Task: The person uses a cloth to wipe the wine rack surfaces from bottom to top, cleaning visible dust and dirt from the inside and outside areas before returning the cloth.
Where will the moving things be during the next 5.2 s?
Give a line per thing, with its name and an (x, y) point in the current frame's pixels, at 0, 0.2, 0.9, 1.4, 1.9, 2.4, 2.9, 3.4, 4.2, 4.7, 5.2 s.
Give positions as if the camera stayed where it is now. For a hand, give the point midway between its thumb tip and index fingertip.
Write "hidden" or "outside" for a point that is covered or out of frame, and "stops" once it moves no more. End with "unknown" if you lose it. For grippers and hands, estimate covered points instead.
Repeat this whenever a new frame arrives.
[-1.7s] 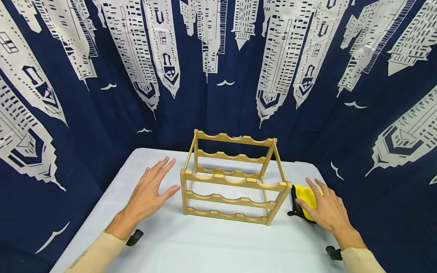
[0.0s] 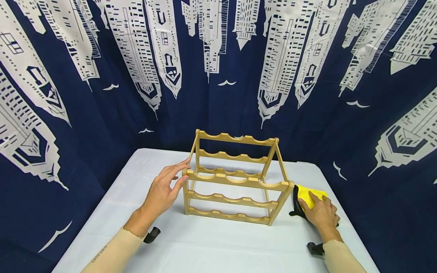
yellow cloth with black trim: (309, 201) (309, 201) (305, 199) (306, 196) (317, 188) (312, 185) (258, 200) (214, 203) (192, 199) (194, 205) (195, 207)
right hand: (311, 196) (310, 196) (310, 196) (314, 190) (323, 181) (319, 181) (265, 203) (220, 204) (197, 192) (200, 199) (200, 206)

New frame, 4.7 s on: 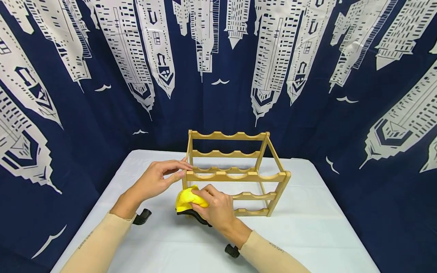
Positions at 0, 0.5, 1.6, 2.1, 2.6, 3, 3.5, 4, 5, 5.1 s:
yellow cloth with black trim: (190, 203) (191, 206) (197, 221) (198, 220) (199, 222) (202, 222) (207, 221) (214, 219) (232, 220) (233, 219)
right hand: (196, 198) (196, 204) (198, 209) (200, 209) (199, 214) (203, 214) (210, 211) (219, 209) (236, 210) (237, 209)

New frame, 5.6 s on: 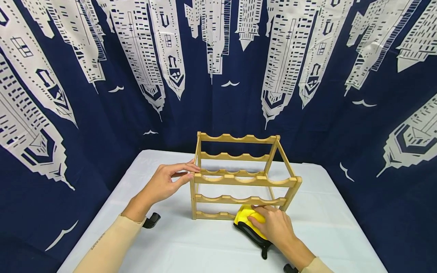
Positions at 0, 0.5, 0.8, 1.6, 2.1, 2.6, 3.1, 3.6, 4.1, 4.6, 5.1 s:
yellow cloth with black trim: (249, 223) (265, 225) (267, 225) (229, 228) (203, 229) (204, 232) (212, 232) (228, 232) (248, 232) (269, 233) (270, 234)
right hand: (255, 213) (270, 216) (271, 215) (233, 218) (205, 222) (203, 224) (215, 222) (230, 223) (252, 223) (274, 223) (275, 224)

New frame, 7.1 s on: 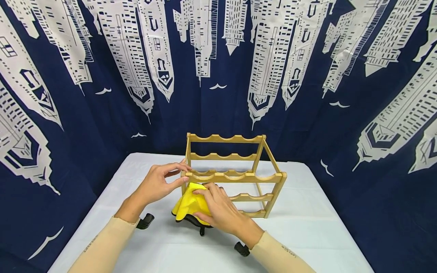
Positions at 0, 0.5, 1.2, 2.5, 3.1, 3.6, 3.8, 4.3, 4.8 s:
yellow cloth with black trim: (193, 205) (191, 206) (191, 205) (220, 204) (234, 203) (252, 204) (257, 204) (265, 202) (255, 199)
right hand: (199, 203) (196, 196) (194, 198) (226, 198) (239, 198) (257, 197) (263, 197) (271, 197) (263, 196)

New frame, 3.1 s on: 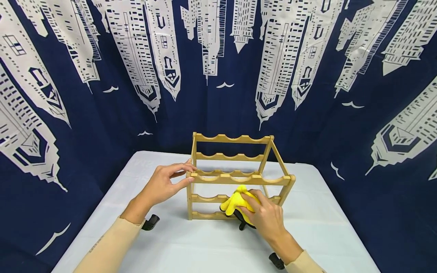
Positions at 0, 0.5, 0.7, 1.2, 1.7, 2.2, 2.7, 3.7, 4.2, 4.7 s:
yellow cloth with black trim: (240, 205) (259, 207) (264, 207) (272, 206) (262, 203) (232, 191) (211, 187) (206, 187) (216, 186) (230, 189)
right hand: (245, 200) (264, 199) (270, 200) (278, 201) (270, 200) (239, 188) (218, 183) (211, 183) (223, 181) (238, 183)

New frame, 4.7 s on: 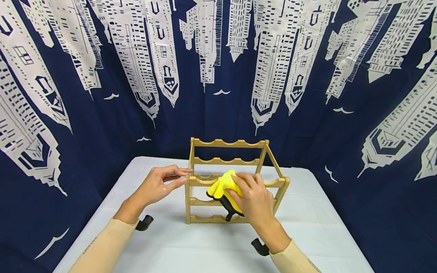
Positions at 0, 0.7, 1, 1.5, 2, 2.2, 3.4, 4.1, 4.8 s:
yellow cloth with black trim: (227, 191) (239, 190) (251, 190) (271, 190) (300, 188) (310, 183) (252, 180) (234, 184) (229, 183)
right hand: (234, 184) (245, 185) (258, 181) (279, 183) (311, 176) (323, 172) (254, 172) (239, 177) (233, 179)

